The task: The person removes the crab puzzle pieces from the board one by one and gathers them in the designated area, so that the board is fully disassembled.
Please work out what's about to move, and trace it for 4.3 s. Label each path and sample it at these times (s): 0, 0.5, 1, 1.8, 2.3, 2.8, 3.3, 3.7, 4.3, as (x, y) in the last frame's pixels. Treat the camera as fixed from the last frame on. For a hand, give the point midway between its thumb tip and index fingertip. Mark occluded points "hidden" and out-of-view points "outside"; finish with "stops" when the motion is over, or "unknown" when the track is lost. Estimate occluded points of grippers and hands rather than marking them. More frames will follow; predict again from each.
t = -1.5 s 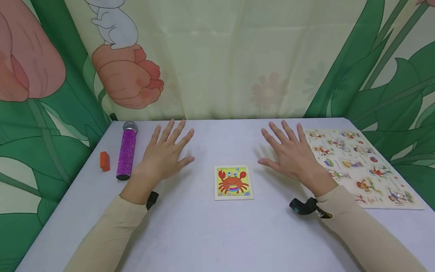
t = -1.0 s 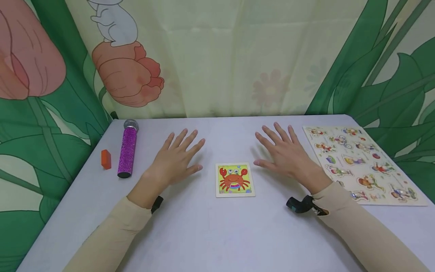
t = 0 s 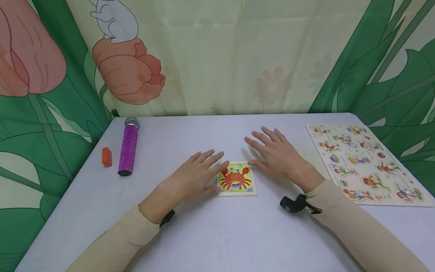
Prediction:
left hand: (227, 178) (234, 186) (245, 196) (248, 199) stops
right hand: (251, 152) (245, 152) (239, 156) (231, 161) (229, 164) stops

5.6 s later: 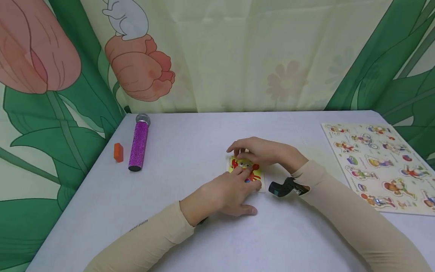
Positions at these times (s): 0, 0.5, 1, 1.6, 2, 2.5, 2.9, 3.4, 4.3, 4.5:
crab left claw puzzle piece: (235, 162) (234, 162) (234, 161) (234, 160) (238, 156) (252, 150) (263, 149) (271, 152) stops
left hand: (259, 201) (260, 202) (259, 203) (259, 203) (259, 204) (260, 201) (259, 199) (256, 199) (245, 200) (243, 198)
right hand: (236, 157) (235, 159) (235, 158) (237, 156) (242, 152) (255, 146) (263, 145) (269, 148) (275, 147) (273, 147)

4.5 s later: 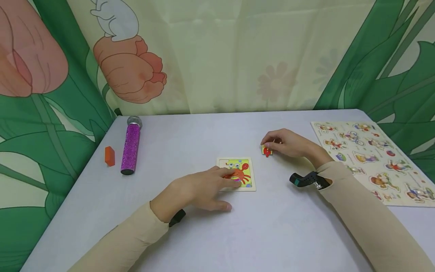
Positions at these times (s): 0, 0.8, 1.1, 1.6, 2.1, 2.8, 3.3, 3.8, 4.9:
left hand: (238, 197) (235, 193) (238, 197) (251, 194) (253, 195) stops
right hand: (266, 146) (266, 150) (264, 150) (254, 151) (245, 151) (235, 154) (233, 154) (232, 158) (232, 161)

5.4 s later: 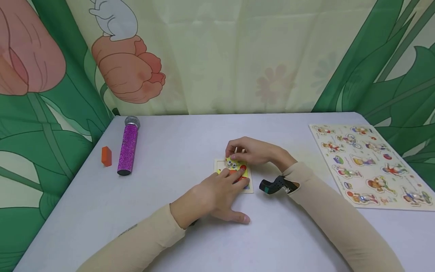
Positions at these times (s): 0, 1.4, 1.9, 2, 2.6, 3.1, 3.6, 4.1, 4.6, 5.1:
crab eyes puzzle piece: (232, 163) (254, 159) (264, 156) (266, 156) (279, 157) (281, 155) (276, 154) stops
left hand: (251, 200) (248, 195) (248, 196) (248, 195) (248, 195) (248, 195) (243, 196) stops
right hand: (232, 160) (253, 155) (264, 154) (266, 153) (279, 153) stops

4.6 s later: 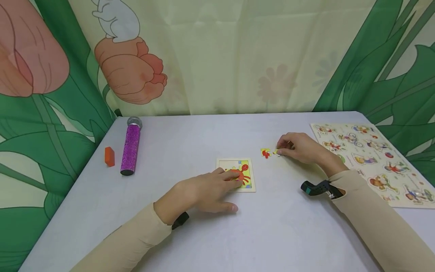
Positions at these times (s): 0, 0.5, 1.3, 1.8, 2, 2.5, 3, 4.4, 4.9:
right hand: (281, 152) (279, 150) (253, 157) (243, 161) (242, 160) (239, 163) (239, 164) (240, 165) (243, 165)

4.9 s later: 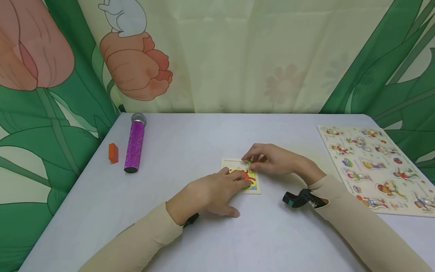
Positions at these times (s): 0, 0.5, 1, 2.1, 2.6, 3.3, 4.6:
crab right claw puzzle piece: (250, 165) (251, 167) (256, 168) (286, 164) (296, 161) (304, 159) (304, 158)
right hand: (249, 166) (250, 165) (256, 163) (288, 160) (296, 157) (302, 153) (302, 159)

